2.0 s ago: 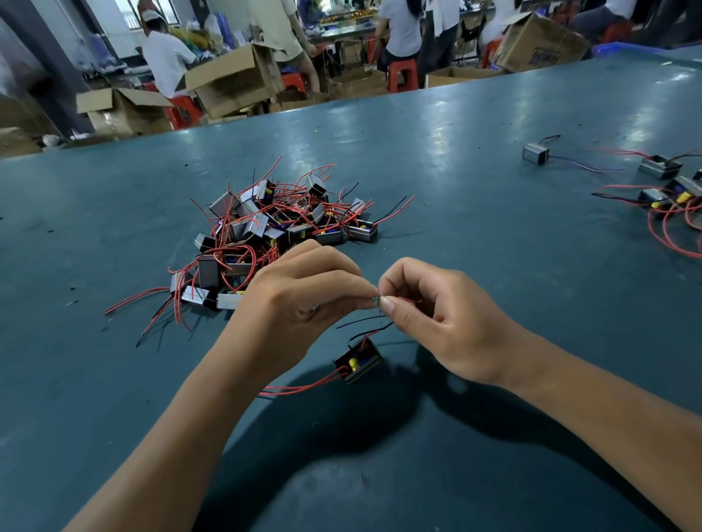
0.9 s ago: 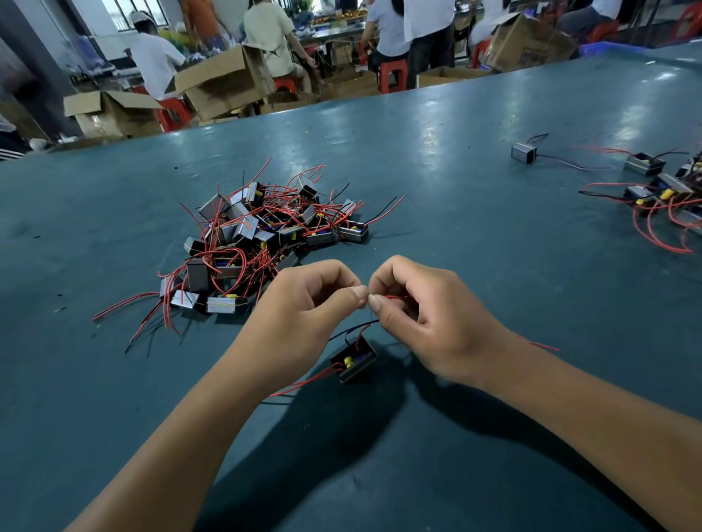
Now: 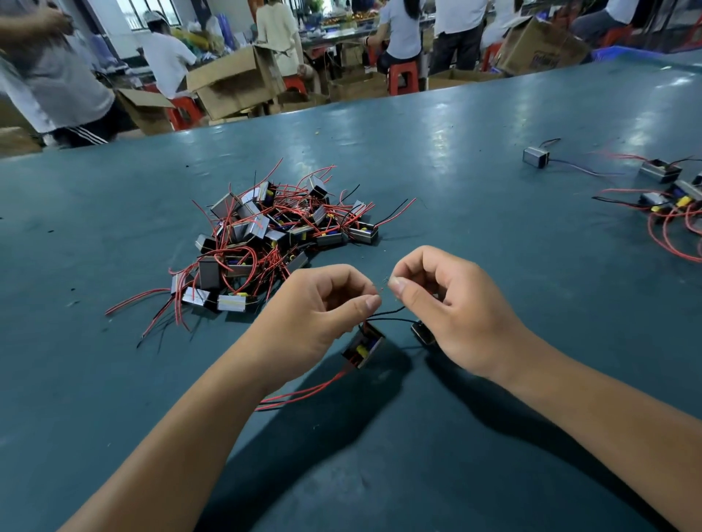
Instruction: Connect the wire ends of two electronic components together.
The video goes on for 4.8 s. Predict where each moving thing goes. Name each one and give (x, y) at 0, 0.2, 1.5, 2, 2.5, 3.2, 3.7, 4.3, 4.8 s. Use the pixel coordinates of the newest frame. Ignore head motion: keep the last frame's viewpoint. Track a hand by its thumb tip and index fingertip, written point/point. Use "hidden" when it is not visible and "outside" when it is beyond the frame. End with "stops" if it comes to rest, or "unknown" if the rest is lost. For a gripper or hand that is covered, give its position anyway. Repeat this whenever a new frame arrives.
black box component with red and black wires: (363, 346) (363, 347) (365, 370) (367, 396) (361, 385) (352, 384) stops
black box component with red and black wires: (424, 332) (426, 330) (449, 357) (455, 363) (456, 362) (460, 361) (461, 360) (472, 362) (473, 362)
left hand: (379, 300)/(376, 308) (363, 290)/(372, 294) (372, 316)/(369, 332) (378, 317)/(371, 338) (383, 313)/(379, 326) (377, 293)/(374, 302) (371, 290)/(372, 306) (380, 298)/(378, 270) (381, 293)/(377, 302)
right hand: (389, 279)/(395, 291) (391, 287)/(399, 297) (400, 350)/(407, 342) (407, 307)/(406, 313) (396, 292)/(396, 305) (395, 300)/(401, 314) (398, 302)/(407, 319) stops

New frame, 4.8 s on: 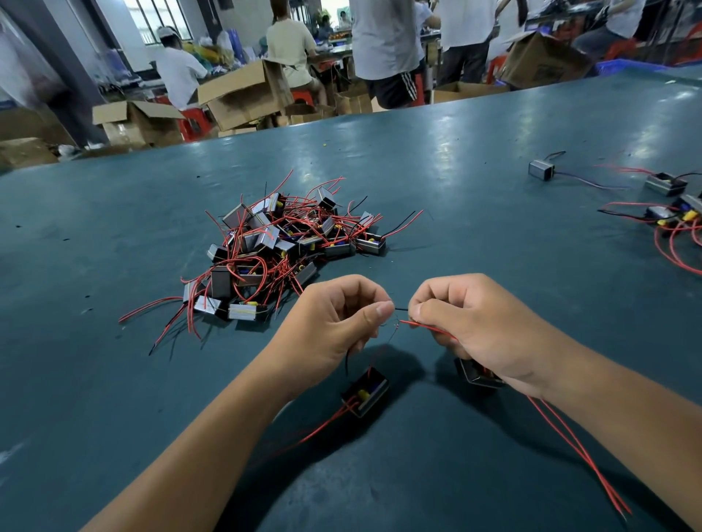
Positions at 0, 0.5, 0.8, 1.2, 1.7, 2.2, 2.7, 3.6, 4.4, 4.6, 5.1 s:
black box component with red and black wires: (480, 374) (483, 388) (484, 390) (479, 392) (473, 388) (468, 388) (465, 386) (458, 384) stops
left hand: (389, 305)/(386, 314) (373, 326)/(371, 301) (372, 325)/(373, 309) (389, 324)/(382, 316) (399, 320)/(389, 316) (395, 316)/(403, 315) (388, 308)/(387, 313) (394, 308)/(391, 317) (399, 309)/(389, 316) (401, 311)/(391, 317) (383, 303)/(392, 289)
right hand: (409, 311)/(415, 332) (411, 316)/(416, 328) (410, 314)/(412, 328) (391, 324)/(400, 343) (420, 306)/(404, 324) (411, 305)/(404, 310) (405, 298)/(404, 310) (400, 298)/(401, 310) (401, 299)/(400, 312) (403, 302)/(403, 315) (396, 307)/(398, 321)

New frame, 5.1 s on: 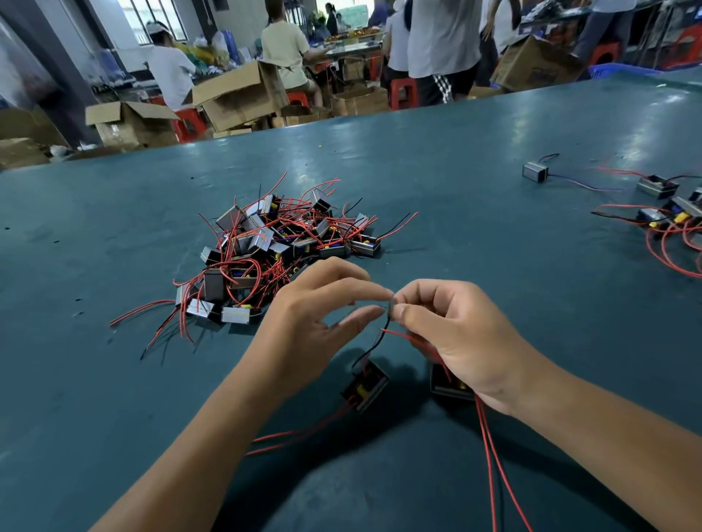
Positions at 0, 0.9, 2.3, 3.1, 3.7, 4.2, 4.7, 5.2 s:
black box component with red and black wires: (450, 383) (450, 383) (445, 370) (442, 369) hidden hidden hidden hidden
left hand: (376, 304)/(386, 290) (379, 333)/(375, 335) (379, 313)/(383, 303) (383, 306)/(379, 311) (382, 312)/(386, 332) (382, 318)/(385, 306) (388, 309)/(382, 321) (376, 296)/(385, 292)
right hand: (390, 308)/(391, 322) (382, 339)/(390, 344) (387, 325)/(390, 332) (391, 320)/(394, 329) (388, 323)/(400, 328) (390, 319)/(396, 328) (386, 318)/(397, 330) (398, 300)/(401, 311)

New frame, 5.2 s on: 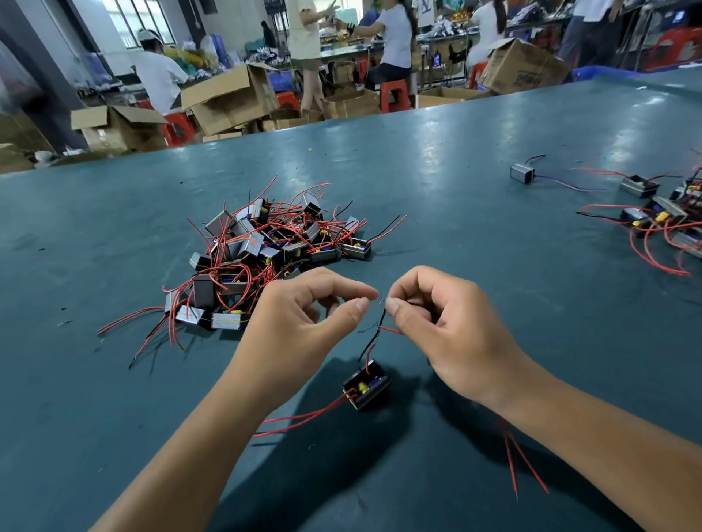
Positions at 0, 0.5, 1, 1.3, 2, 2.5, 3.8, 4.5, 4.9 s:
black box component with red and black wires: (365, 385) (377, 373) (377, 372) (375, 371) (362, 364) (360, 361) (360, 355) (392, 353) (408, 354)
black box component with red and black wires: hidden (436, 354) (436, 352) (434, 355) (443, 349) (438, 352) (440, 341) (416, 344) (424, 339)
left hand: (366, 300)/(375, 296) (370, 309)/(388, 287) (381, 315)/(401, 288) (369, 301)/(387, 303) (346, 290)/(351, 294) (375, 314)/(363, 318) (373, 360)/(357, 340) (388, 353)/(373, 348) (376, 351)/(379, 354)
right hand: (387, 303)/(391, 314) (395, 295)/(397, 307) (398, 294)/(397, 306) (392, 294)/(394, 307) (402, 286)/(409, 287) (394, 302)/(401, 308) (432, 345)/(441, 324) (381, 360)/(405, 331) (404, 358)/(429, 335)

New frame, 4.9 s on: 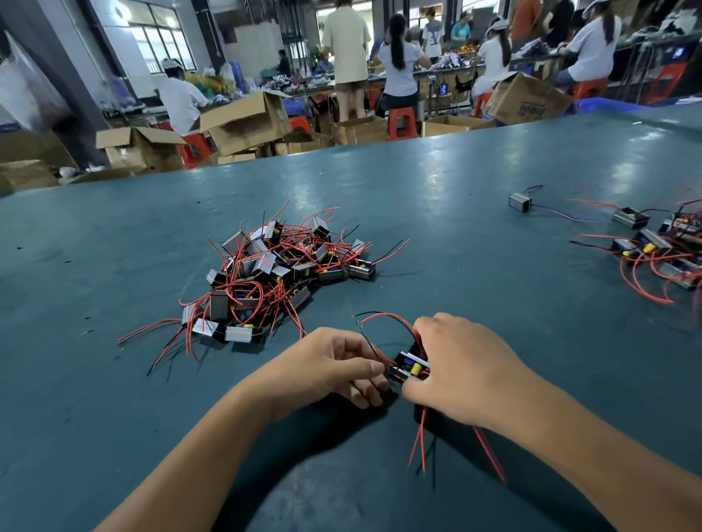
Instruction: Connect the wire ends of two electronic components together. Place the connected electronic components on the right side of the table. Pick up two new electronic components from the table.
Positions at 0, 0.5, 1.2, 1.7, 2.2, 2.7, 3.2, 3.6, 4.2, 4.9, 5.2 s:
black box component with red and black wires: (406, 369) (470, 257) (483, 239) stops
black box component with red and black wires: (420, 355) (463, 291) (510, 221) stops
black box component with red and black wires: (361, 270) (361, 270) (361, 270) (361, 268) (379, 289) (377, 327) (399, 347) (394, 341) (392, 339) (393, 336) (394, 333)
left hand: (378, 367)/(380, 370) (369, 336)/(373, 344) (355, 307)/(363, 328) (322, 290)/(343, 316) (313, 304)/(313, 289) (350, 319)/(359, 316) (303, 320)/(333, 321) (297, 312)/(282, 295) (268, 307)/(242, 291) (270, 279)/(267, 284) (295, 293)/(286, 278)
right hand: (403, 374)/(426, 353) (465, 261)/(493, 238) (416, 287)/(427, 271) (362, 269)/(377, 257) (382, 300)/(393, 291) (380, 336)/(387, 318) (415, 313)/(384, 297) (385, 342)/(395, 320) (389, 338)/(394, 325) (391, 330)/(398, 320) (391, 329)/(400, 319)

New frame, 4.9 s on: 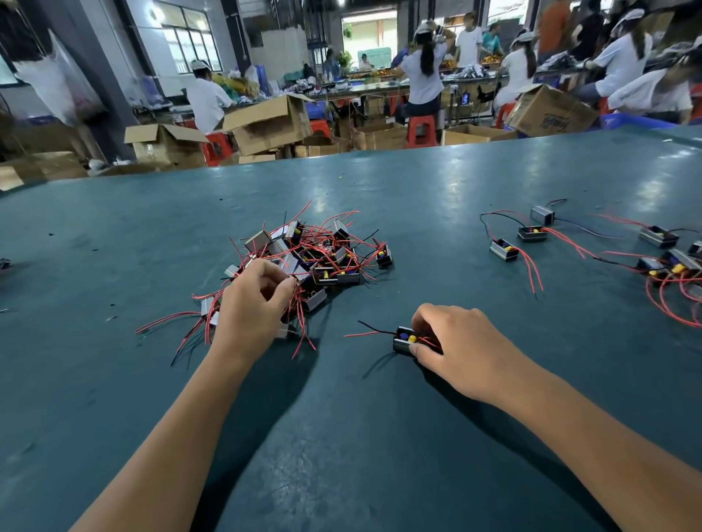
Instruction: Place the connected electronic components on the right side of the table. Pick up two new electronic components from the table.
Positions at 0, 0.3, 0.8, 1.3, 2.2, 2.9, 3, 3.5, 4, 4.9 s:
black box component with red and black wires: (410, 341) (411, 339) (417, 337) (419, 336) (424, 341) (439, 330) (439, 330) (441, 328) (438, 341) (435, 347)
black box component with red and black wires: hidden hidden hidden hidden (346, 370) (340, 384) (337, 383) (340, 384) (330, 373) hidden
left hand: (290, 278)/(286, 283) (313, 293)/(306, 278) (314, 250)/(313, 233) (319, 261)/(317, 258) (356, 342)/(315, 385) (352, 364)/(354, 365) (348, 362)/(350, 366) (342, 360)/(347, 364) (330, 351)/(330, 346) (395, 342)/(383, 346)
right hand: (407, 336)/(414, 326) (408, 334)/(416, 326) (416, 332)/(421, 324) (418, 331)/(422, 325) (418, 344)/(412, 329) (440, 327)/(432, 318) (441, 327)/(432, 319) (434, 330)/(431, 316) (421, 338)/(424, 333) (413, 345)/(411, 341)

